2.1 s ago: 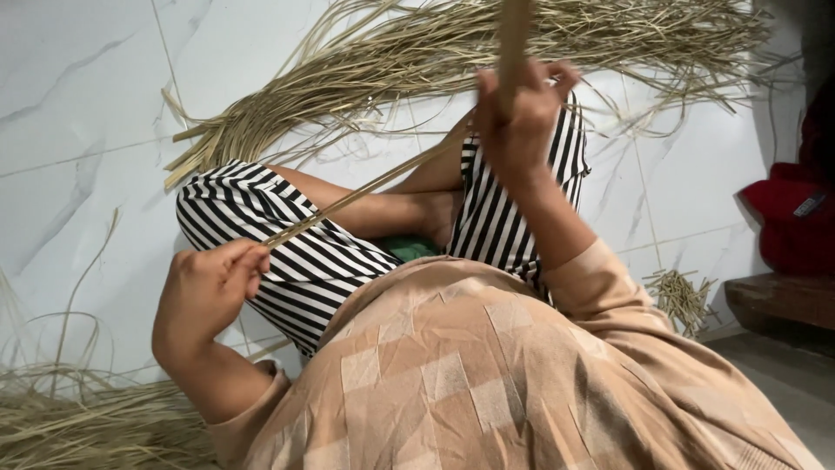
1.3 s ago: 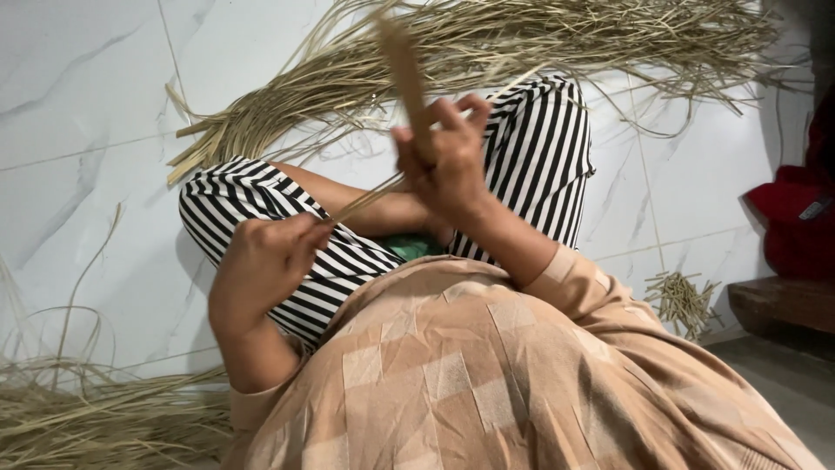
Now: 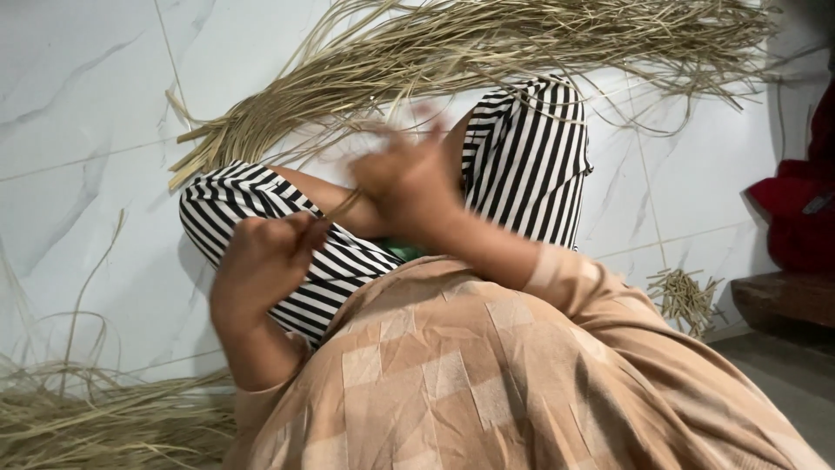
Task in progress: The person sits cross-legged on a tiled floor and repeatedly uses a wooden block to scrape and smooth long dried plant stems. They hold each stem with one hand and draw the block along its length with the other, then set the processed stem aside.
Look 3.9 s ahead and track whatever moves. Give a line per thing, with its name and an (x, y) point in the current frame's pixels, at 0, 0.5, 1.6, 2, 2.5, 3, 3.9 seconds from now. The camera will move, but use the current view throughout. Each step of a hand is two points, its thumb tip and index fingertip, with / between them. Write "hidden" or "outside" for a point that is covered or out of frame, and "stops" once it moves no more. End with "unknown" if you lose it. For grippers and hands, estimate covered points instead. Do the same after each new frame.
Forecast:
flat wooden scraper: (376, 159) (457, 76) (564, 17) (298, 214) (561, 24) (353, 126) (394, 100)
few long dried plant stems: (342, 206) (376, 181) (364, 167) (451, 124) (368, 176) (350, 201) (362, 193)
left hand: (317, 231)/(315, 239) (281, 246)/(287, 267) (203, 273)/(219, 275) (306, 243)/(300, 254) (235, 268)/(245, 287) (291, 256)/(274, 279) (279, 260)/(278, 286)
right hand: (370, 154)/(384, 165) (435, 113)/(461, 96) (529, 35)/(526, 47) (316, 208)/(337, 215) (517, 28)/(515, 59) (367, 143)/(363, 164) (390, 131)/(408, 159)

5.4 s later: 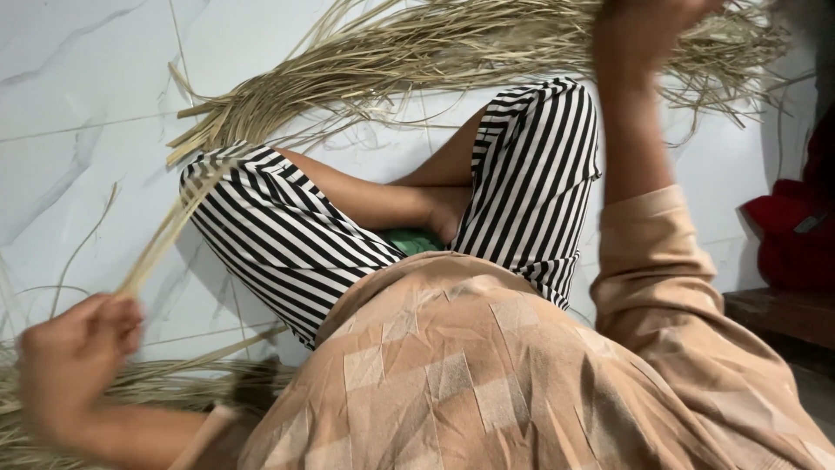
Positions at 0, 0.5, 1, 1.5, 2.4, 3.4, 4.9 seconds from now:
flat wooden scraper: hidden (357, 189) (583, 21) (300, 239) (316, 228) (324, 99) hidden
few long dried plant stems: (176, 219) (313, 230) (359, 170) (424, 100) (456, 90) (360, 180) (361, 186)
left hand: (135, 308)/(151, 309) (277, 269)/(261, 292) (204, 276)/(213, 299) (299, 271)/(288, 263) (285, 267)/(316, 255) (328, 197)/(321, 167) (311, 228)/(317, 232)
right hand: (616, 3)/(593, 23) (379, 154)/(402, 166) (564, 10)/(552, 51) (326, 202)/(347, 203) (339, 196)/(353, 196) (375, 121)/(382, 134) (523, 11)/(518, 49)

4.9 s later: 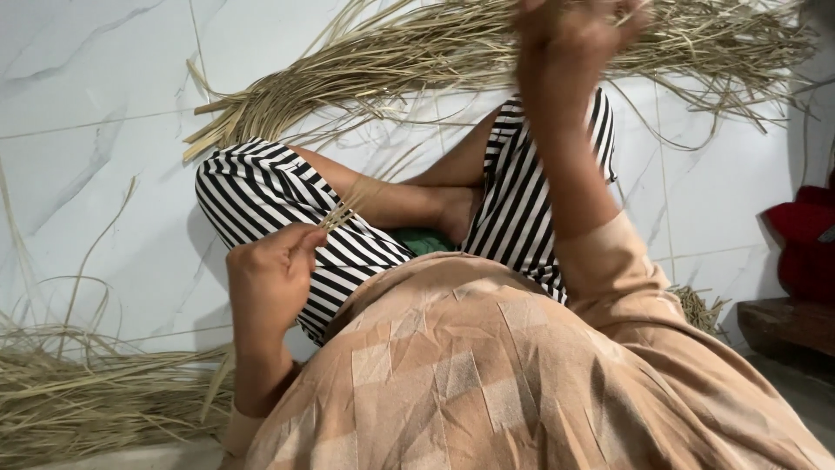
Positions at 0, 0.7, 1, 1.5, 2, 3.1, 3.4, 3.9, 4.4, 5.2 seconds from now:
flat wooden scraper: hidden (555, 13) (354, 180) (546, 22) (274, 256) (466, 103) (577, 2) (388, 173) (509, 49) (605, 11)
few long dried plant stems: (372, 189) (412, 162) (371, 205) (407, 185) (464, 124) (404, 176) (358, 207) (390, 207) (385, 190) (373, 138)
left hand: (322, 231)/(327, 235) (340, 232)/(344, 231) (357, 219)/(360, 222) (326, 241)/(333, 242) (339, 220)/(343, 215) (336, 231)/(338, 241) (310, 243)/(322, 247) (349, 238)/(351, 237) (330, 233)/(334, 239) (292, 226)/(302, 234)
right hand: (541, 13)/(535, 52) (529, 3)/(527, 27) (385, 168)/(420, 156) (530, 29)/(527, 59) (330, 193)/(351, 192) (448, 87)/(464, 108) (549, 18)/(546, 28) (395, 150)/(419, 145) (505, 64)/(493, 81) (553, 12)/(574, 38)

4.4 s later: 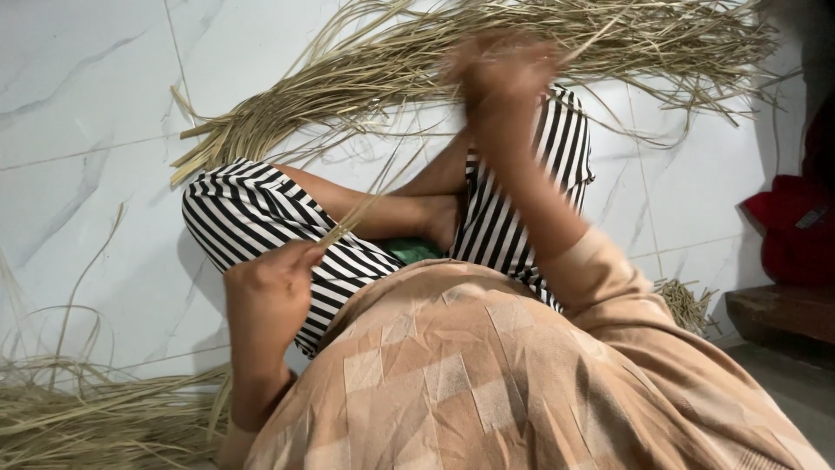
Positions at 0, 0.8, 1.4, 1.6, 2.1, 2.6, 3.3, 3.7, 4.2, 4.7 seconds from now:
flat wooden scraper: (480, 63) (568, 23) (340, 167) (381, 88) (543, 22) (271, 265) (403, 138) (455, 70) (408, 102) (329, 194)
few long dried plant stems: (368, 202) (355, 153) (358, 215) (373, 194) (391, 189) (392, 127) (369, 213) (359, 202) (375, 204) (343, 225)
left hand: (316, 247)/(320, 253) (278, 243)/(289, 250) (341, 235)/(346, 246) (344, 245)/(346, 247) (315, 270)/(323, 271) (320, 252)/(319, 253) (328, 246)/(333, 252) (308, 250)/(315, 254) (332, 249)/(342, 253) (327, 231)/(325, 228)
right hand: (478, 77)/(468, 93) (520, 26)/(541, 50) (353, 179)/(378, 192) (381, 116)/(397, 136) (522, 1)/(519, 57) (335, 209)/(333, 207) (400, 130)/(417, 118) (396, 128)/(405, 155) (397, 129)/(411, 152) (301, 187)/(362, 192)

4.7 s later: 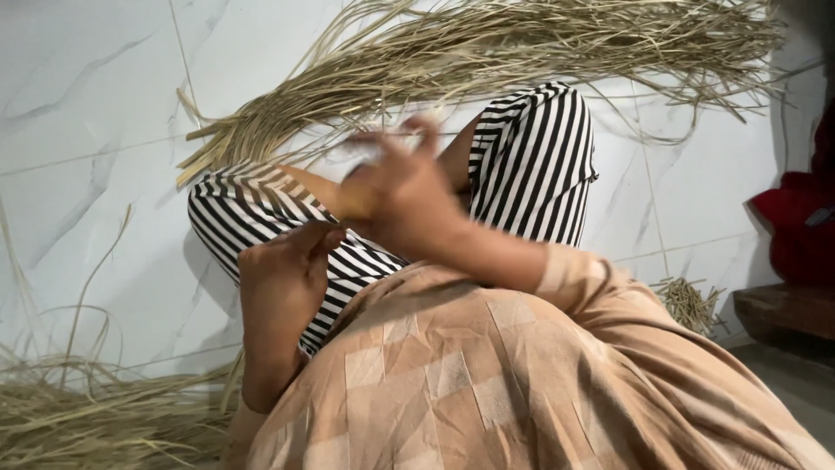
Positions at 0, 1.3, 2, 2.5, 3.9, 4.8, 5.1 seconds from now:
flat wooden scraper: (333, 196) (515, 29) (501, 50) (280, 274) (484, 44) (514, 29) (443, 42)
few long dried plant stems: (347, 226) (356, 197) (380, 196) (412, 110) (366, 193) (356, 192) (366, 191)
left hand: (331, 233)/(329, 230) (301, 244)/(309, 252) (308, 268)/(313, 269) (308, 255)/(303, 252) (273, 269)/(276, 273) (245, 272)/(252, 271) (276, 225)/(251, 177)
right hand: (306, 189)/(366, 193) (488, 42)/(483, 66) (471, 70)/(468, 87) (307, 214)/(335, 218) (461, 78)/(469, 82) (483, 57)/(482, 86) (443, 67)/(452, 98)

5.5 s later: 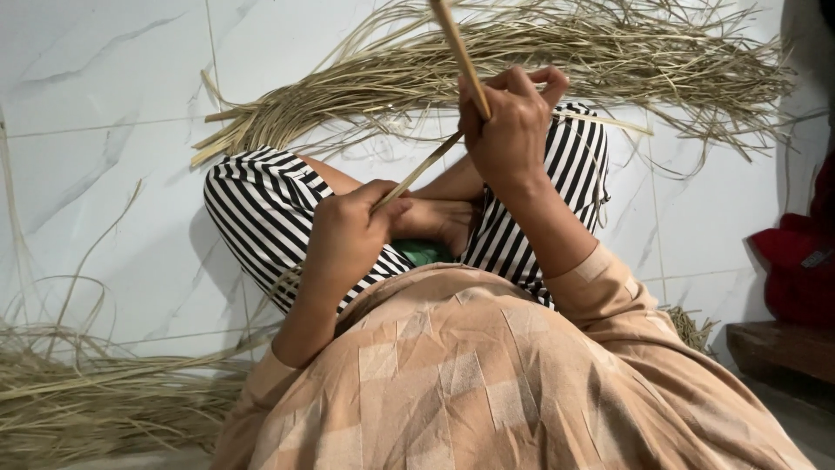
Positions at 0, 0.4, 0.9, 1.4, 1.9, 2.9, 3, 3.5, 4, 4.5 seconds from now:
flat wooden scraper: (463, 63) (532, 68) (364, 178) (520, 61) (414, 113) (378, 158) (422, 84) (315, 243) (478, 60) (465, 85)
few long dried plant stems: (404, 183) (410, 179) (388, 209) (377, 200) (390, 211) (391, 212) (397, 202) (388, 200) (378, 199) (392, 210)
left hand: (405, 201)/(397, 208) (393, 204)/(395, 201) (383, 219)/(390, 226) (358, 232)/(366, 238) (362, 231)/(368, 236) (376, 235)/(385, 239) (367, 240)/(377, 248) (355, 226)/(352, 235) (325, 241)/(340, 247) (333, 262)/(346, 271)
right hand: (463, 83)/(465, 105) (462, 107)/(453, 107) (382, 183)/(405, 186) (476, 88)/(496, 84) (410, 130)/(427, 154) (382, 167)/(401, 180) (419, 114)/(433, 140) (369, 194)/(372, 194) (431, 97)/(454, 121) (437, 104)/(455, 122)

